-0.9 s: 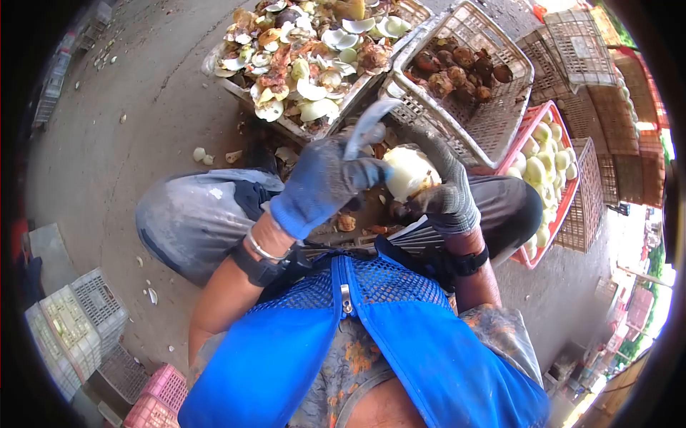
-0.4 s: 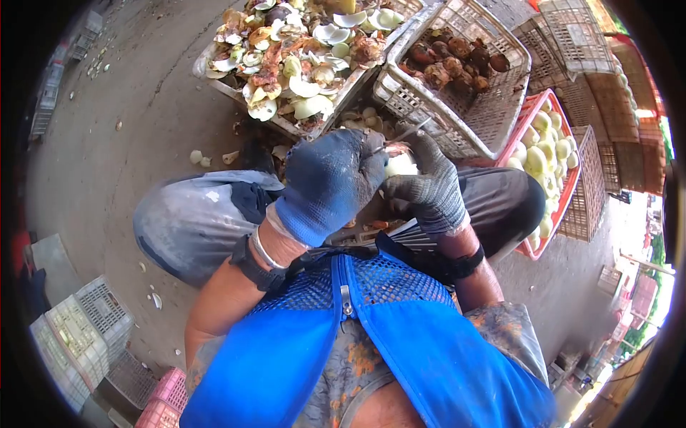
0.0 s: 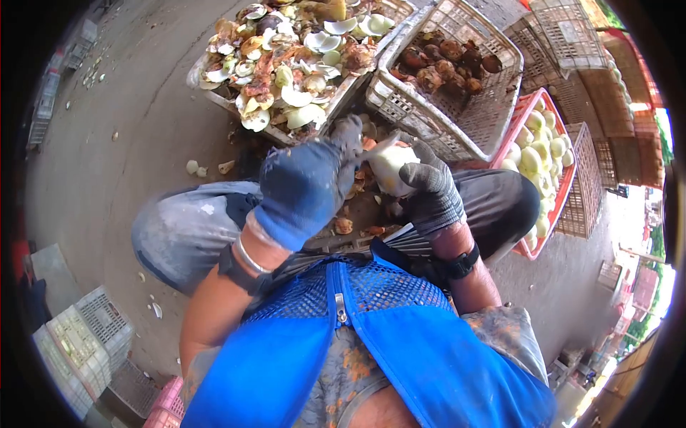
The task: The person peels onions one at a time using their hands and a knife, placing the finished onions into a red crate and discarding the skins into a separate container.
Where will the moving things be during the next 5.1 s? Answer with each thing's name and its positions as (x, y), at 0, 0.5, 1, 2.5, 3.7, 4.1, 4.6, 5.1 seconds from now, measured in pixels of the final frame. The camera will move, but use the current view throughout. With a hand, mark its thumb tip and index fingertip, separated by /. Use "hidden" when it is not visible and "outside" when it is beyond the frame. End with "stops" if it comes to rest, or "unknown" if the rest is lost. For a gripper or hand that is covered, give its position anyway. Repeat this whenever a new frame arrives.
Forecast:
curved peeling knife: (370, 152) (354, 158) (337, 139) (282, 86) hidden (327, 115) (293, 86) (261, 35)
pale onion: (394, 168) (379, 176) (369, 183) (410, 138) (406, 133) (403, 141) (418, 148) (407, 67)
left hand: (345, 160)/(354, 125) (334, 176)/(333, 156) (351, 164)/(344, 159) (316, 100)/(304, 101) (393, 164)/(378, 125) (364, 144)/(367, 139) (306, 92)/(294, 76) (288, 35)/(296, 27)
right hand: (388, 190)/(386, 145) (377, 193)/(382, 146) (379, 194)/(367, 148) (442, 123)/(401, 116) (413, 132)/(394, 114) (426, 126)/(387, 128) (441, 127)/(406, 122) (410, 48)/(394, 57)

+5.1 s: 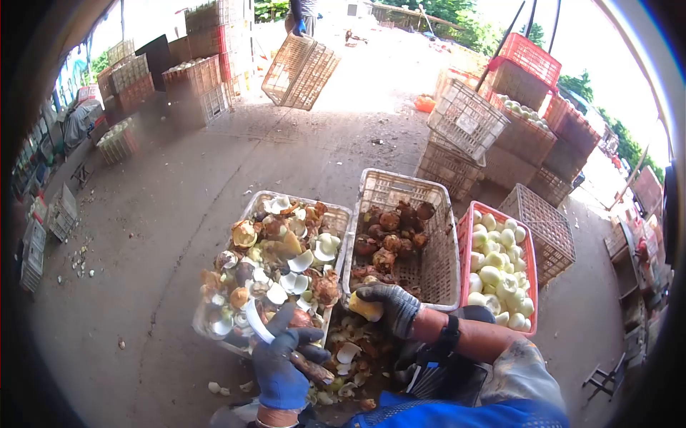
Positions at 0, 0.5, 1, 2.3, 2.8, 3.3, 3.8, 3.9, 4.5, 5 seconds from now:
curved peeling knife: (264, 330) (254, 281) (295, 272) (294, 287) (311, 288) (325, 291) (326, 291) (327, 295) (328, 293) (292, 295)
pale onion: (366, 305) (337, 298) (315, 269) (356, 294) (336, 289) (342, 292) (348, 287) (350, 286) (353, 288) (348, 291)
left hand: (285, 333)/(282, 311) (272, 288)/(269, 277) (319, 290)/(310, 272) (313, 317)/(306, 299) (325, 306)/(317, 286) (309, 312)/(295, 276) (315, 311)/(310, 290) (318, 314)/(313, 287) (314, 314)/(310, 294) (305, 306)/(299, 295)
right hand: (362, 291)/(354, 299) (329, 283)/(324, 292) (315, 285)/(308, 263) (368, 300)/(347, 257) (334, 316)/(331, 264) (352, 304)/(331, 276) (351, 298)/(337, 262) (342, 307)/(339, 261) (344, 308)/(347, 247) (341, 313)/(338, 260)

